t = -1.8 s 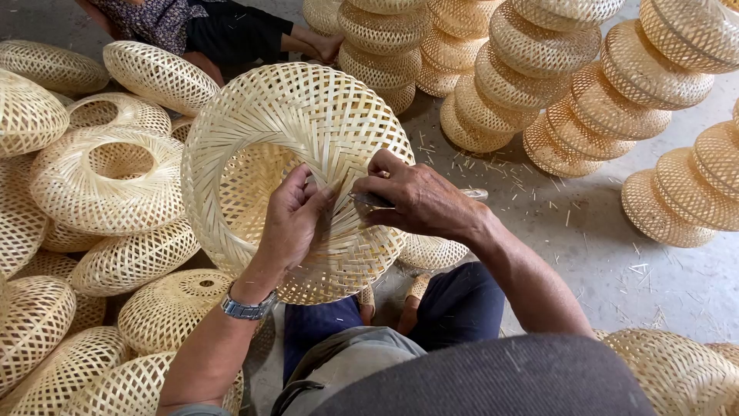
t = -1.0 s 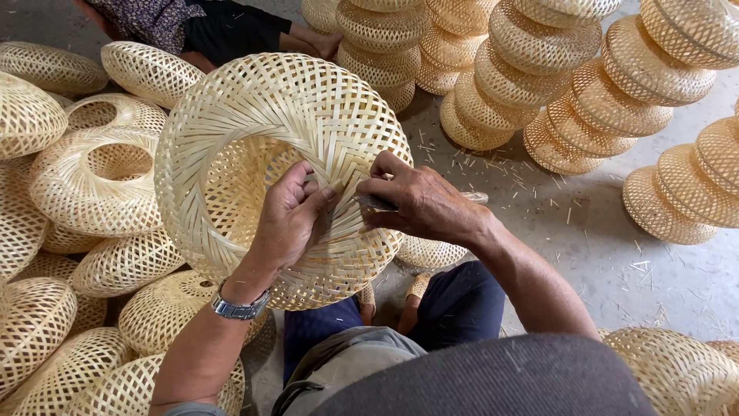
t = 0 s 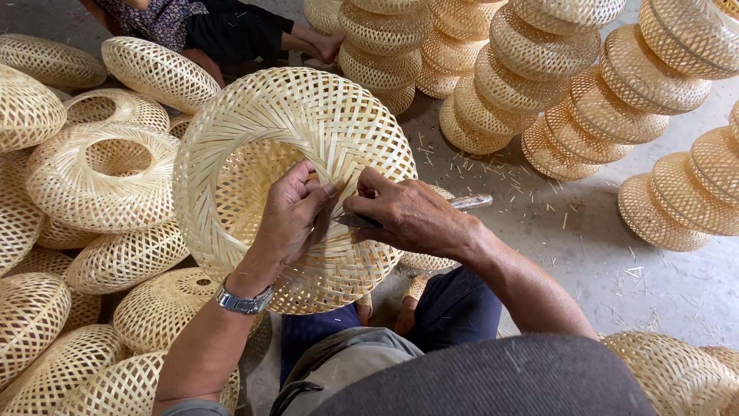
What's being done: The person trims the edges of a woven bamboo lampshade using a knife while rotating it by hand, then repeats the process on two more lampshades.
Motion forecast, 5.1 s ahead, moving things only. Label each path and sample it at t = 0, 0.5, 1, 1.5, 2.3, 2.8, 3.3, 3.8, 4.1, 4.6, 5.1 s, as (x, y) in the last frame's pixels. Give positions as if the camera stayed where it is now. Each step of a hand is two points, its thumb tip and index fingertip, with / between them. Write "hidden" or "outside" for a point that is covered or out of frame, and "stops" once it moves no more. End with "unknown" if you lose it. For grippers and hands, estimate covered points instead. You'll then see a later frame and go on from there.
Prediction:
woven bamboo lampshade: (294, 190) (290, 186) (301, 183) (302, 173) (292, 149) (305, 167) (302, 167) (303, 163) (294, 160) (293, 164) (301, 170)
long-handled knife: (413, 210) (411, 210) (414, 215) (421, 238) (409, 284) (413, 276) (423, 255) (433, 247) (432, 240) (431, 243) (426, 240)
left hand: (333, 183)/(340, 167) (323, 179)/(328, 172) (333, 186)/(323, 154) (344, 194)/(320, 154) (322, 190)/(314, 171) (317, 181)/(310, 177) (303, 193)/(295, 182) (285, 188)/(280, 175) (287, 191)/(282, 185) stops
right hand: (355, 242)/(349, 208) (350, 234)/(343, 205) (376, 203)/(390, 162) (390, 207)/(411, 168) (404, 235)/(397, 224) (406, 239)/(394, 232) (411, 220)/(413, 197) (392, 230)/(399, 193) (383, 223)/(395, 177) (384, 223)/(377, 189) (408, 202)/(410, 180)

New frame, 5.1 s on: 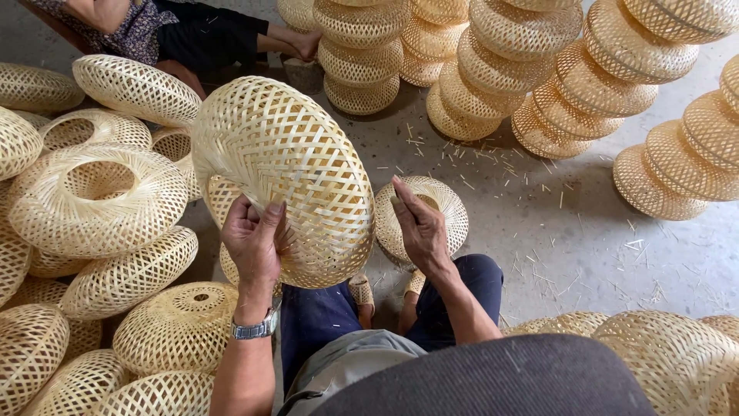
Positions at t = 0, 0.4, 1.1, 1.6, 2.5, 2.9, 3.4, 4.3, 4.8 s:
woven bamboo lampshade: (283, 181) (266, 181) (280, 182) (273, 180) (280, 191) (297, 206) (296, 206) (260, 160) (249, 153)
long-handled knife: (418, 240) (405, 260) (408, 270) (420, 249) (433, 225) (441, 222) (464, 206) (428, 240) (440, 237)
left hand: (274, 206)/(270, 198) (277, 207)/(270, 206) (265, 209)/(260, 206) (257, 210)/(251, 199) (262, 205)/(260, 191) (271, 196)/(273, 184) (262, 188)/(267, 177) (256, 187)/(249, 179) (265, 194)/(256, 190)
right hand: (396, 204)/(397, 180) (362, 242)/(354, 215) (369, 253)/(363, 224) (380, 241)/(390, 193) (379, 226)/(344, 210) (381, 236)/(347, 224) (415, 180)/(415, 139) (371, 236)/(381, 178) (369, 232)/(375, 176)

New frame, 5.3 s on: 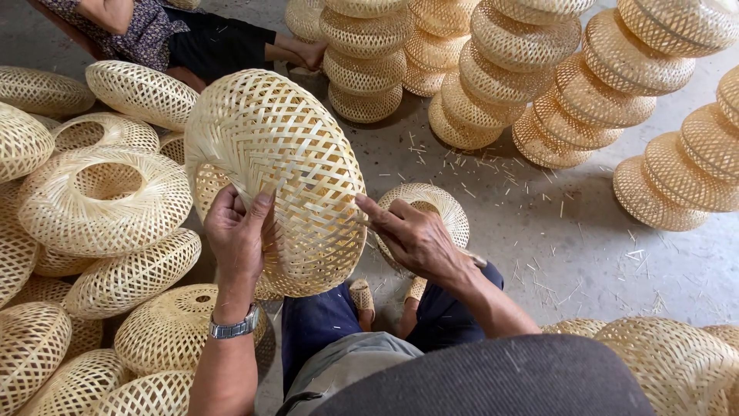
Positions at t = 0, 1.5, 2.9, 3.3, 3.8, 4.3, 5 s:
woven bamboo lampshade: (276, 181) (259, 184) (238, 185) (239, 186) (231, 181) (227, 181) (225, 179)
long-handled knife: (423, 240) (417, 245) (395, 266) (410, 233) (417, 231) (421, 229) (424, 227)
left hand: (264, 196)/(261, 189) (270, 202)/(261, 204) (276, 201)/(248, 196) (269, 203)/(245, 194) (274, 205)/(246, 195) (274, 206)/(243, 194) (281, 206)/(247, 199)
right hand: (372, 231)/(360, 196) (362, 237)/(344, 205) (334, 270)/(307, 254) (353, 226)/(350, 178) stops

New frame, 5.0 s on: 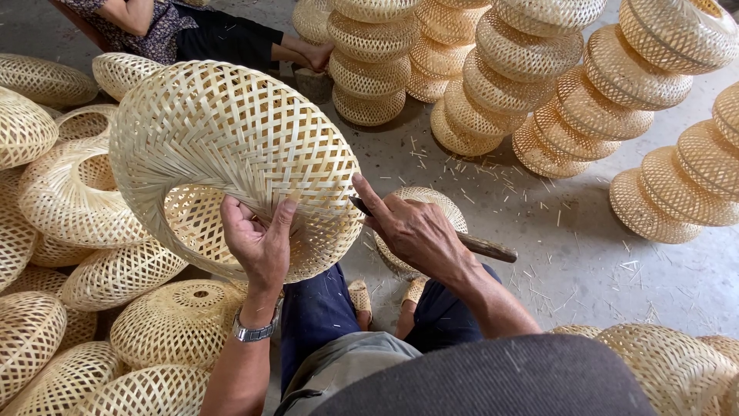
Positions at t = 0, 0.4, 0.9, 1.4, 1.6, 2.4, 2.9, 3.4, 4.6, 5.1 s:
woven bamboo lampshade: (237, 172) (241, 174) (215, 177) (179, 207) (175, 232) (262, 196) (247, 187) (258, 193) (285, 196) (288, 194)
long-handled knife: (432, 229) (427, 234) (379, 268) (366, 275) (360, 276) (393, 255) (387, 253) (401, 246) (419, 223) (421, 221)
left hand: (291, 202)/(257, 193) (289, 202)/(258, 189) (303, 210)/(262, 197) (317, 231)/(279, 222) (322, 236)/(304, 217) (293, 209)/(272, 207) (296, 204)/(267, 191) (294, 198)/(270, 188) (304, 184)/(301, 165) (314, 182)/(311, 163)
right hand: (366, 226)/(360, 174) (367, 224)/(342, 200) (361, 218)/(366, 178) (355, 210)/(354, 180) (349, 211)/(347, 184) (357, 228)/(353, 196) (355, 226)/(363, 181) (356, 224)/(351, 193) (367, 233)/(361, 213) (367, 234)/(366, 215)

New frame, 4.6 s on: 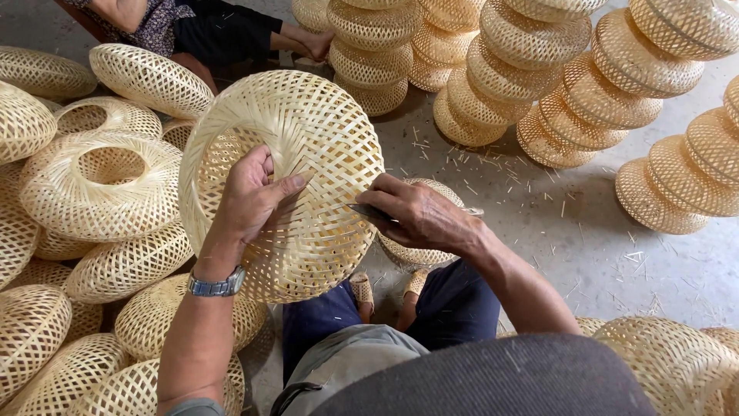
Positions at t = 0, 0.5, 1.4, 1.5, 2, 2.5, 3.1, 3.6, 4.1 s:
woven bamboo lampshade: (282, 186) (285, 184) (296, 188) (297, 188) (281, 153) (255, 141) (262, 159) (259, 154) (268, 163)
long-handled knife: (416, 211) (417, 210) (420, 211) (419, 211) (422, 236) (401, 246) (411, 236) (411, 226) (411, 227)
left hand: (300, 174)/(297, 155) (311, 171)/(307, 153) (314, 170)/(314, 154) (314, 169)/(314, 154) (304, 158)/(296, 137) (313, 167)/(291, 155) (303, 173)/(285, 160) (313, 179)/(294, 164) (312, 179)/(297, 156)
right hand: (364, 222)/(358, 202) (363, 223)/(363, 204) (381, 227)/(371, 202) (379, 223)/(372, 201) (391, 212)/(389, 168) (364, 223)/(370, 173) (370, 208)/(378, 173) (367, 210)/(376, 193) (362, 219)/(371, 193)

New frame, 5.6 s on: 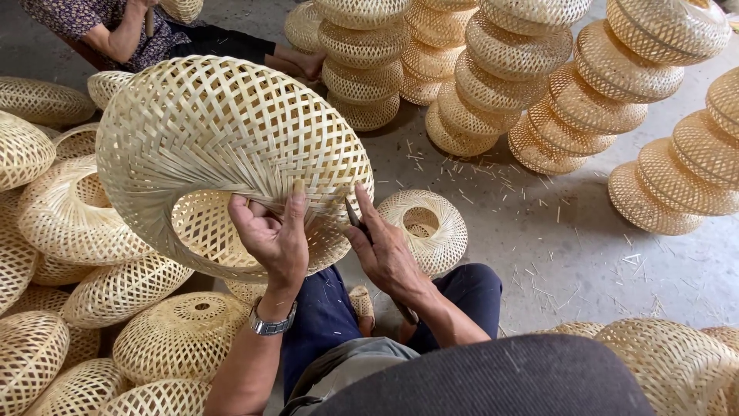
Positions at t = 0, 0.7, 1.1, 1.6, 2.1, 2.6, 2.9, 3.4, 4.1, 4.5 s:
woven bamboo lampshade: (234, 169) (248, 181) (258, 173) (258, 167) (224, 153) (225, 155) (243, 169) (239, 169) (289, 207) (282, 201)
long-handled knife: (381, 261) (411, 256) (411, 239) (424, 226) (440, 223) (433, 224) (400, 266) (422, 229) (435, 232) (450, 234)
left hand: (299, 192)/(256, 179) (283, 195)/(252, 186) (284, 192)/(255, 175) (287, 197)/(260, 179) (294, 205)/(252, 180) (294, 204)/(252, 177) (285, 200)/(254, 182) (291, 200)/(257, 181) (301, 201)/(292, 182) (294, 197)/(285, 177)
right hand: (347, 232)/(363, 181) (388, 201)/(391, 176) (371, 217)/(377, 174) (367, 215)/(372, 165) (371, 219)/(370, 164) (382, 211)/(346, 188) (345, 260)/(316, 246) (363, 218)/(369, 172) (381, 233)/(350, 214) (398, 223)/(377, 201)

